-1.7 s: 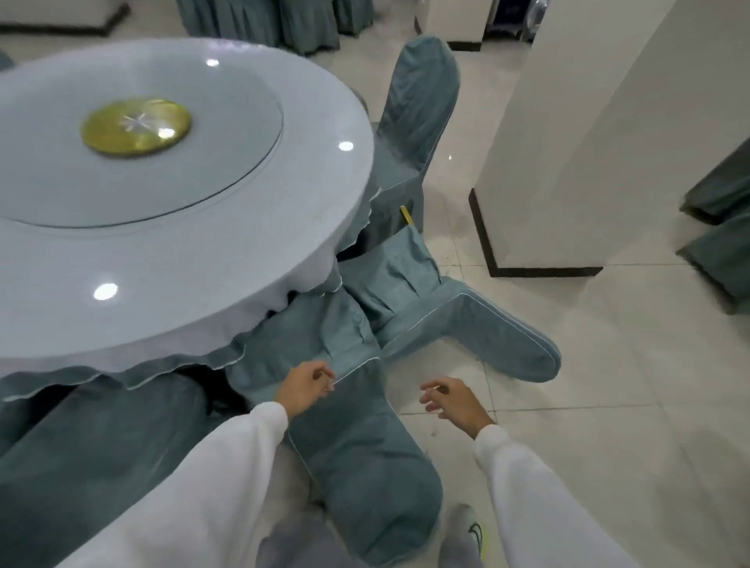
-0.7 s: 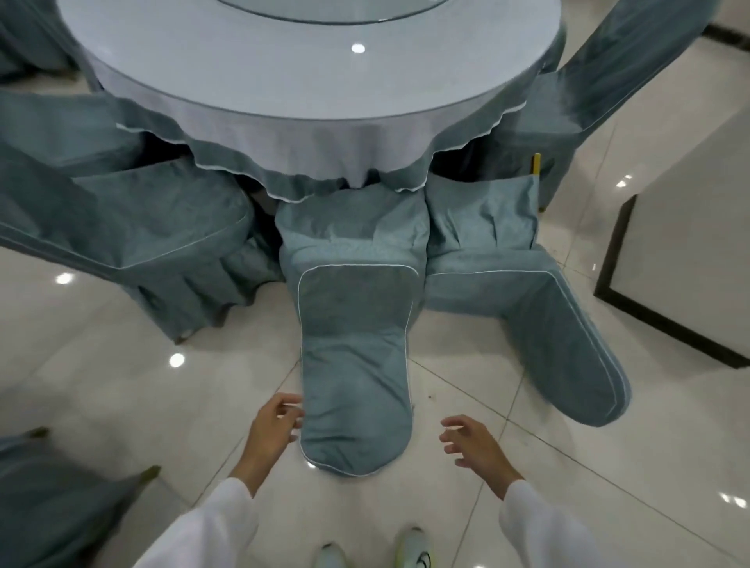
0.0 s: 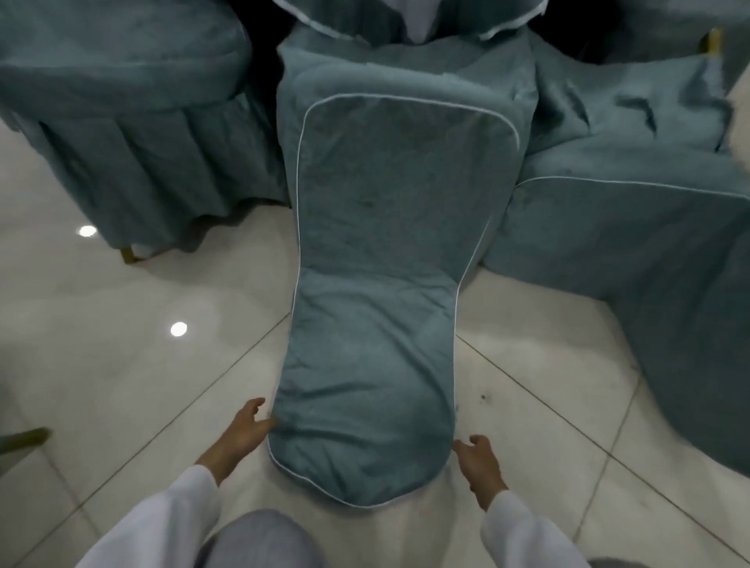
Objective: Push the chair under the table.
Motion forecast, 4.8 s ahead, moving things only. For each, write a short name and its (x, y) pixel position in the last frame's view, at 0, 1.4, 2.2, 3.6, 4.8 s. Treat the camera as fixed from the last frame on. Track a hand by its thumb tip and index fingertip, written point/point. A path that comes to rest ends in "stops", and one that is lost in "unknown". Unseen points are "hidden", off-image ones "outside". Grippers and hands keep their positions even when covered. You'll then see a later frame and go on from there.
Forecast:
banquet chair with teal cover: (381, 269) (376, 268) (374, 303) (388, 169) (338, 200)
left hand: (287, 418)/(264, 401) (124, 432)/(112, 497) unknown
right hand: (447, 436)/(471, 439) (556, 503)/(558, 539) unknown

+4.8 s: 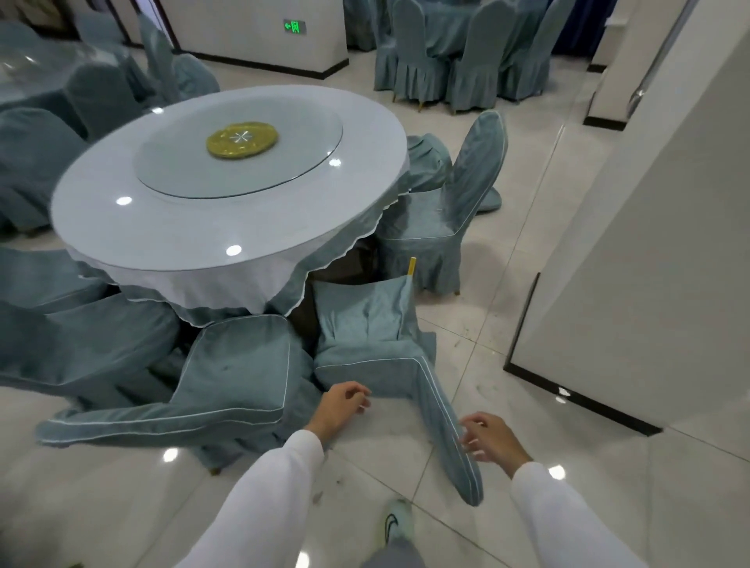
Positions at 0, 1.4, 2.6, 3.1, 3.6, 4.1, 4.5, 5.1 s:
banquet chair with teal cover: (387, 351) (387, 351) (397, 359) (401, 369) (416, 380) (430, 349) (440, 305) (450, 267)
left hand: (355, 401)/(366, 403) (465, 458)/(470, 450) (478, 496)/(470, 493) (481, 506)/(457, 506) (488, 488)/(472, 487) (504, 397)/(484, 401) (507, 312)/(490, 325) (504, 254)/(481, 271)
right hand: (466, 425)/(461, 430) (524, 430)/(523, 435) (458, 460)/(464, 458) (458, 441)/(463, 439) (469, 408)/(478, 418) (488, 351)/(495, 311) (487, 281)/(489, 256) (482, 230)/(480, 233)

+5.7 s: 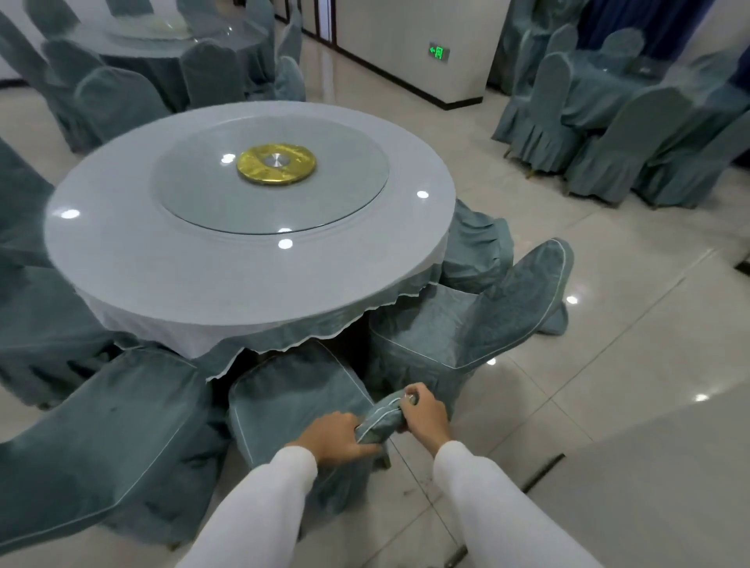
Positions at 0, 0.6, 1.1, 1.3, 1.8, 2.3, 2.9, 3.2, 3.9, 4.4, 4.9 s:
banquet chair with teal cover: (311, 416) (302, 402) stops
left hand: (385, 442)/(359, 445) (466, 306)/(454, 317) (511, 251)/(502, 261) (526, 241)/(518, 248) (567, 217)/(562, 223) (571, 197)/(568, 203) (561, 179)/(562, 182) (569, 172)/(571, 173) (606, 170)/(611, 170) (626, 190)/(628, 191) (656, 208)/(657, 210)
right hand: (403, 400)/(399, 395) (517, 323)/(508, 317) (568, 249)/(556, 248) (581, 239)/(570, 237) (623, 224)/(611, 222) (622, 214)/(615, 213) (607, 177)/(602, 178) (609, 172)/(606, 174) (626, 166)/(623, 169) (633, 173)/(632, 175) (646, 182)/(645, 184)

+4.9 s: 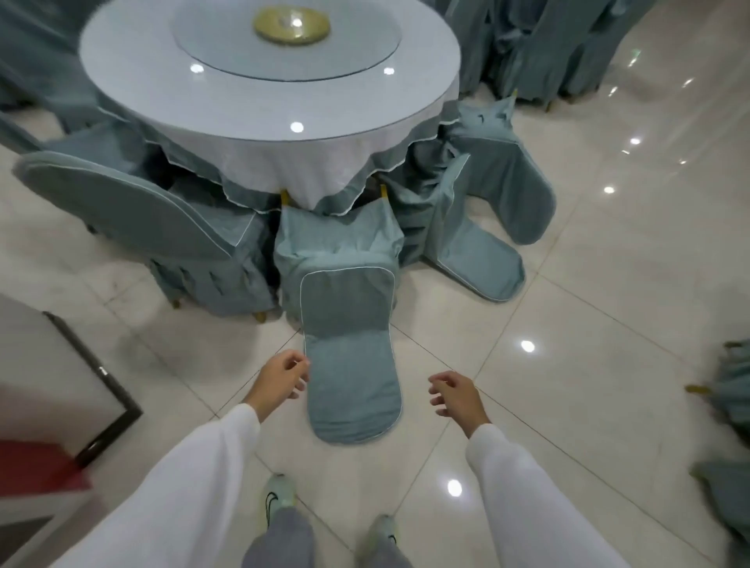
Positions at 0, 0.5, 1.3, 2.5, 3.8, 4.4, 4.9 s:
banquet chair with teal cover: (346, 316) (346, 316) (346, 316) (349, 323) (347, 324) (350, 329) (350, 293)
left hand: (305, 366)/(307, 369) (291, 414)/(294, 411) (315, 419)/(303, 413) (325, 422)/(327, 420) (306, 401)/(302, 408) (301, 404)/(295, 395) (296, 328)/(292, 326)
right hand: (438, 386)/(431, 385) (417, 416)/(412, 413) (392, 421)/(400, 415) (395, 410)/(387, 416) (410, 401)/(412, 408) (429, 396)/(429, 406) (425, 315)/(423, 324)

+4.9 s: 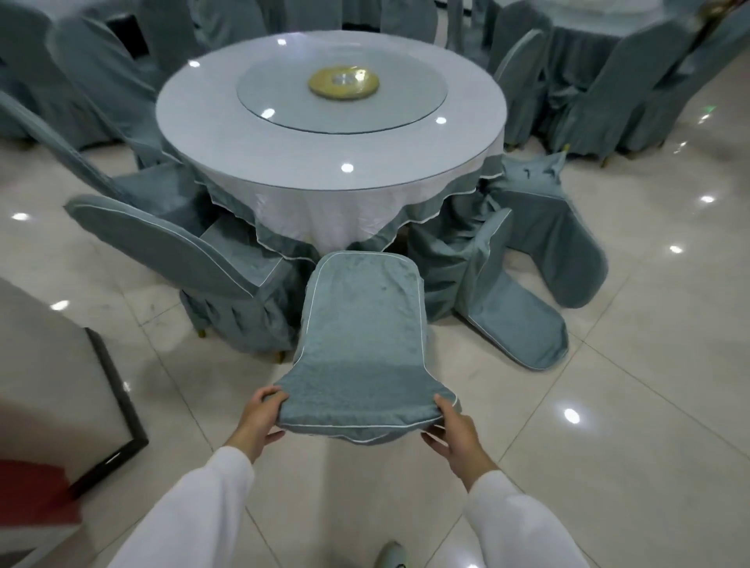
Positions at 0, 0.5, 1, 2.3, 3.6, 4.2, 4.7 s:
banquet chair with teal cover: (363, 351) (363, 320) (363, 309) (344, 330) stops
left hand: (287, 396)/(285, 392) (290, 325)/(299, 326) (299, 278)/(306, 277) (499, 207)/(506, 205) (580, 182)/(583, 178) (605, 242)/(602, 240) (572, 298)/(568, 297)
right hand: (432, 401)/(430, 410) (432, 327)/(444, 327) (428, 281)/(427, 284) (598, 207)/(595, 208) (629, 166)/(625, 170) (648, 210)/(643, 215) (595, 265)/(591, 264)

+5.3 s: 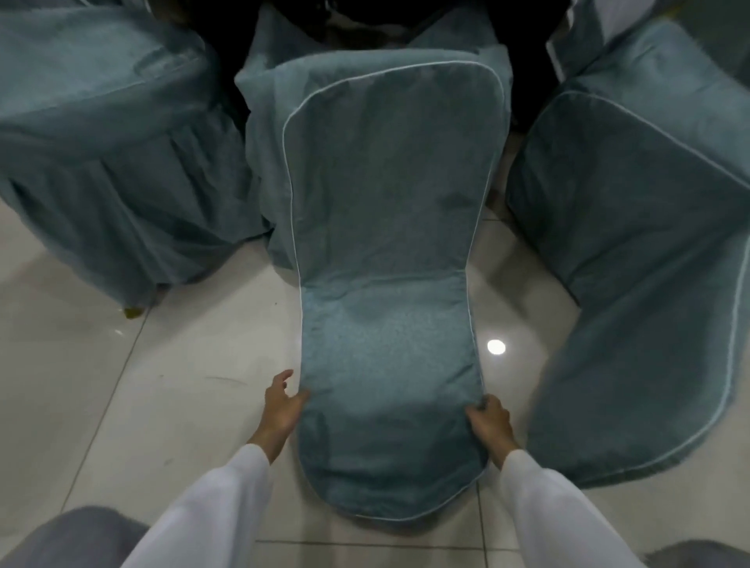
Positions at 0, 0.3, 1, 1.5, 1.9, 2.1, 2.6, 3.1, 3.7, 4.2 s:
banquet chair with teal cover: (387, 275) (385, 278) (378, 244) (402, 111) outside outside outside outside outside outside
left hand: (313, 388)/(292, 373) (323, 411)/(302, 401) (296, 397)/(277, 407) (185, 253)/(183, 331) unknown
right hand: (461, 402)/(476, 404) (464, 415)/(471, 416) (483, 397)/(497, 411) (689, 245)/(694, 291) unknown

